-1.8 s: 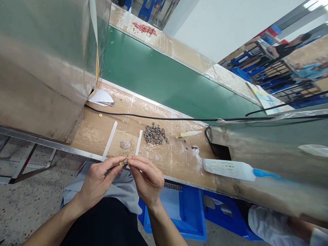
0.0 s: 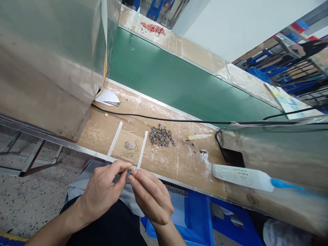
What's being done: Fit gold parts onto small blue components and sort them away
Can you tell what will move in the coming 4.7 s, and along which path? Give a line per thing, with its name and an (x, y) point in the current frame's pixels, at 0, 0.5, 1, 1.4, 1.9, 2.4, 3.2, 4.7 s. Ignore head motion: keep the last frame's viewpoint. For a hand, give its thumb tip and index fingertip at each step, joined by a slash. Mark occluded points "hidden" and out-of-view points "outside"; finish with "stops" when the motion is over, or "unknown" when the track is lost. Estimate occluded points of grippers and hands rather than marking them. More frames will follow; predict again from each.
small gold disc: (130, 169) (133, 170) (135, 171) (133, 171) (135, 172) (139, 174) (166, 190) hidden
small blue metal component: (129, 172) (129, 172) (135, 175) (133, 175) (136, 179) (141, 180) (165, 191) hidden
left hand: (125, 170)/(132, 167) (126, 169)/(132, 169) (130, 172)/(136, 169) (128, 171)/(132, 173) (131, 172)/(136, 175) (136, 175)/(139, 179) (158, 191)/(153, 185) (152, 189)/(146, 186)
right hand: (132, 181)/(130, 179) (131, 180)/(129, 178) (138, 184)/(137, 185) (136, 184)/(135, 183) (138, 173)/(139, 173) (143, 176)/(144, 177) (169, 192)/(167, 187) (160, 180)/(155, 184)

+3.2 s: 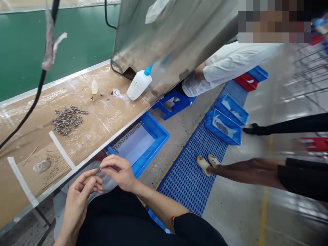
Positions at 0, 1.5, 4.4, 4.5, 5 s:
left hand: (96, 178)/(97, 172) (91, 182)/(95, 179) unknown
right hand: (102, 168)/(100, 165) (119, 145)/(121, 150) (47, 170)/(43, 175) stops

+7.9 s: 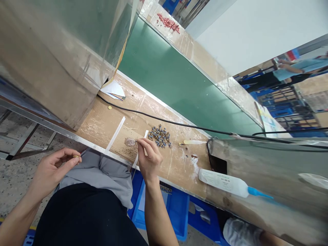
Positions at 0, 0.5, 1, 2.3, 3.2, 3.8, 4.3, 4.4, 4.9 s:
small gold disc: (76, 157) (81, 158) (115, 157) (121, 160) (122, 164) (125, 163) (125, 164) stops
small blue metal component: (135, 141) (136, 142) (133, 157) (125, 161) (123, 166) (126, 167) (126, 168) (127, 170) (127, 172)
left hand: (79, 158)/(78, 157) (85, 160)/(84, 155) (118, 160)/(119, 153) (121, 162)/(128, 155) (119, 164)/(127, 162) (124, 164)/(127, 164) (123, 166)/(125, 168) (124, 167)/(125, 169) (124, 168)/(127, 171)
right hand: (140, 143)/(136, 140) (142, 143)/(138, 141) (139, 159)/(138, 157) (130, 163)/(127, 161) (126, 173)/(124, 170) (128, 174)/(128, 173) (129, 176)/(129, 174) (133, 171)/(132, 168) (131, 166)/(128, 167)

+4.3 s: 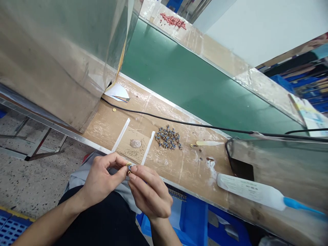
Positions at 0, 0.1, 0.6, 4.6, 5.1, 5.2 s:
right hand: (134, 178)/(132, 175) (137, 173)/(136, 169) (135, 168)/(132, 168) unknown

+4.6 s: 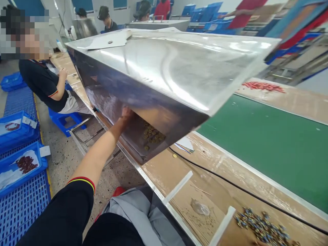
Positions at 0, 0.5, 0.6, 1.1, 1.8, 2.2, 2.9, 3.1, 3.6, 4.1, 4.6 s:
small blue metal component: hidden hidden hidden hidden (248, 244) (219, 213) (210, 206) (210, 206) (211, 207) (210, 206) (216, 210)

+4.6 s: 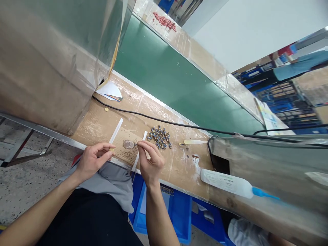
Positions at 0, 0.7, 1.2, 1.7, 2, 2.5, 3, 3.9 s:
small gold disc: (112, 150) (112, 150) (112, 150) (112, 150) (112, 150) (112, 149) (112, 150) (123, 159)
small blue metal component: (135, 144) (135, 144) (136, 145) (133, 146) (133, 147) (133, 147) (135, 147) (131, 161)
left hand: (114, 152)/(115, 148) (114, 152)/(115, 148) (113, 152)/(115, 148) (113, 152)/(115, 148) (113, 152)/(116, 148) (113, 152)/(115, 148) (114, 153)/(114, 147) (123, 161)/(127, 154)
right hand: (141, 146)/(137, 144) (140, 146)/(136, 143) (141, 147)/(138, 145) (138, 148)/(134, 147) (138, 149)/(133, 147) (139, 150)/(133, 147) (140, 150)/(135, 148) (136, 163)/(135, 162)

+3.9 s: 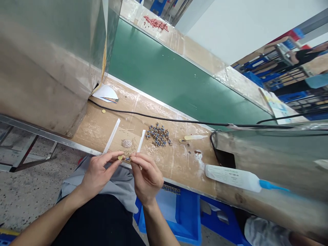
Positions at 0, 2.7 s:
small blue metal component: (128, 159) (137, 161)

